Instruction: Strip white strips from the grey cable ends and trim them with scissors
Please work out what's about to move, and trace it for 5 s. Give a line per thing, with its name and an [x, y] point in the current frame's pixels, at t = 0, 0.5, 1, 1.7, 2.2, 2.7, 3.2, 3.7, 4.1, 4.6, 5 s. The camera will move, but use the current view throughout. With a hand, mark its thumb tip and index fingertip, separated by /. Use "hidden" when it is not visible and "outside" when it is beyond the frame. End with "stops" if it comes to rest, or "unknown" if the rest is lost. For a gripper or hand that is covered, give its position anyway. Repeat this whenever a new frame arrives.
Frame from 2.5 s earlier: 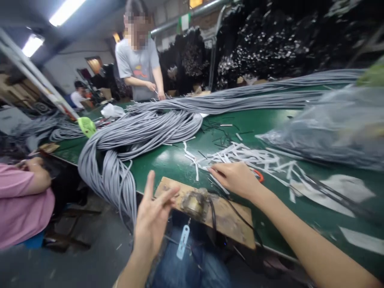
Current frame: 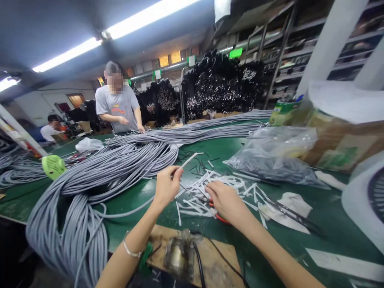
grey cable: [135, 210] [144, 208] [147, 208] [145, 209] [145, 209] [145, 209] [146, 208] [143, 211] [141, 215] [143, 210] [143, 206]
short thin black tube: hidden [225, 182] [213, 180] hidden hidden hidden hidden hidden hidden hidden hidden
left hand: [181, 170]/[186, 174] [196, 191]/[198, 204] [196, 193]/[203, 189] [191, 187]/[197, 183] [193, 188]/[201, 194] [191, 188]/[197, 190] [193, 191]/[199, 189] [193, 192]/[199, 194] [188, 189]/[193, 200] [190, 187]/[194, 192] [193, 189]/[196, 187]
right hand: [207, 186]/[205, 194] [205, 177]/[204, 185] [202, 176]/[204, 188] [197, 189]/[199, 202] [197, 189]/[197, 201] [199, 189]/[200, 199] [199, 189]/[201, 201] [198, 191]/[196, 197] [193, 201]/[190, 205] [198, 188]/[198, 195] [197, 187]/[200, 200]

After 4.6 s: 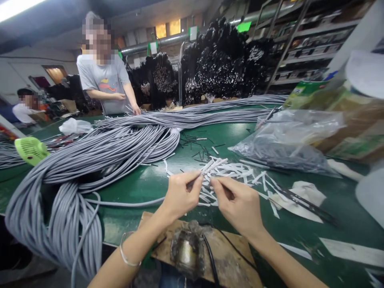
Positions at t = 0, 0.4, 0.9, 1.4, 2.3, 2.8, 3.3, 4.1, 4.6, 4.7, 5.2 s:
left hand: [202, 177]/[205, 182] [204, 179]/[208, 176] [197, 175]/[201, 181] [200, 176]/[204, 185] [200, 178]/[205, 171] [201, 180]/[206, 176] [201, 181]/[207, 177] [195, 172]/[197, 168] [198, 174]/[201, 175] stops
right hand: [213, 178]/[210, 186] [211, 177]/[213, 191] [206, 196]/[203, 200] [211, 178]/[210, 190] [210, 179]/[208, 188] [208, 183]/[204, 187] [210, 181]/[206, 187] [213, 176]/[212, 184] [211, 175]/[210, 185] [212, 175]/[211, 187] [214, 176]/[213, 187]

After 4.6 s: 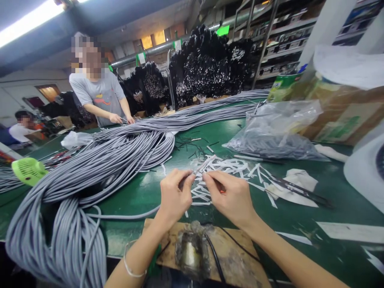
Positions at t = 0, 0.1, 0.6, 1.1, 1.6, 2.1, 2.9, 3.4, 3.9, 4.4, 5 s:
left hand: [192, 175]/[196, 176] [194, 176]/[197, 176] [192, 175]/[196, 176] [193, 175]/[197, 183] [193, 170]/[193, 181] [198, 173]/[191, 186] [198, 174]/[198, 182] [196, 175]/[193, 177] [194, 179]/[197, 179] [192, 175]/[192, 174] [191, 176]/[192, 175]
right hand: [205, 174]/[206, 185] [205, 174]/[207, 187] [207, 175]/[208, 186] [197, 192]/[198, 204] [204, 174]/[206, 184] [201, 178]/[202, 191] [205, 165]/[207, 174] [201, 175]/[199, 186] [203, 183]/[203, 189] [204, 175]/[204, 182] [207, 174]/[206, 177]

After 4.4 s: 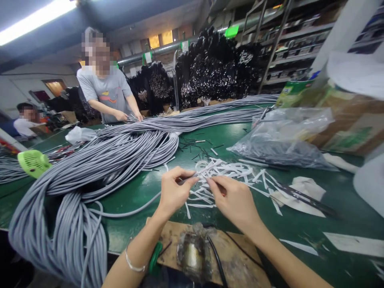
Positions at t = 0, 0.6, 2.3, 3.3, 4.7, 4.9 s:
grey cable: [139, 210] [140, 209] [138, 215] [142, 214] [193, 182] [193, 181]
short thin black tube: hidden hidden hidden [226, 175] [209, 190] [207, 193]
left hand: [197, 176]/[197, 175] [197, 177]/[198, 176] [204, 180]/[209, 181] [206, 180]/[196, 174] [202, 171]/[189, 175] [199, 168]/[191, 174]

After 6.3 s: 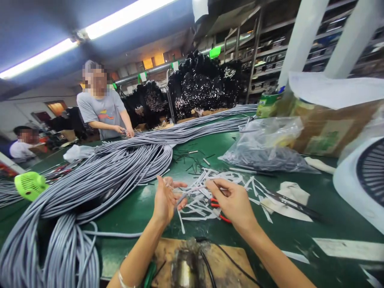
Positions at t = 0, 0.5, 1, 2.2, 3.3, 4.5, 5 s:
grey cable: [127, 235] [131, 234] [128, 235] [132, 234] [140, 234] [141, 230] [142, 231]
left hand: [164, 172]/[172, 183] [192, 187]/[190, 194] [176, 178]/[174, 182] [203, 200]/[202, 190] [194, 200]/[204, 198] [189, 189]/[196, 189] [193, 193]/[198, 187]
right hand: [205, 181]/[206, 191] [207, 183]/[207, 192] [205, 182]/[205, 191] [206, 185]/[207, 194] [197, 185]/[206, 203] [192, 197]/[194, 218] [196, 190]/[201, 209]

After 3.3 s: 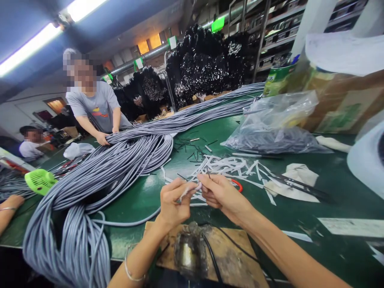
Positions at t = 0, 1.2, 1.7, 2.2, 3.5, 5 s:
grey cable: [139, 222] [141, 219] [142, 219] [139, 218] [130, 223] [131, 223]
short thin black tube: [209, 174] hidden hidden hidden [228, 171] hidden
left hand: [193, 188]/[203, 185] [187, 177]/[195, 176] [192, 181]/[197, 174] [195, 188]/[202, 188] [199, 191]/[203, 193] [189, 180]/[191, 186]
right hand: [194, 173]/[205, 190] [190, 184]/[193, 205] [195, 177]/[200, 196] unknown

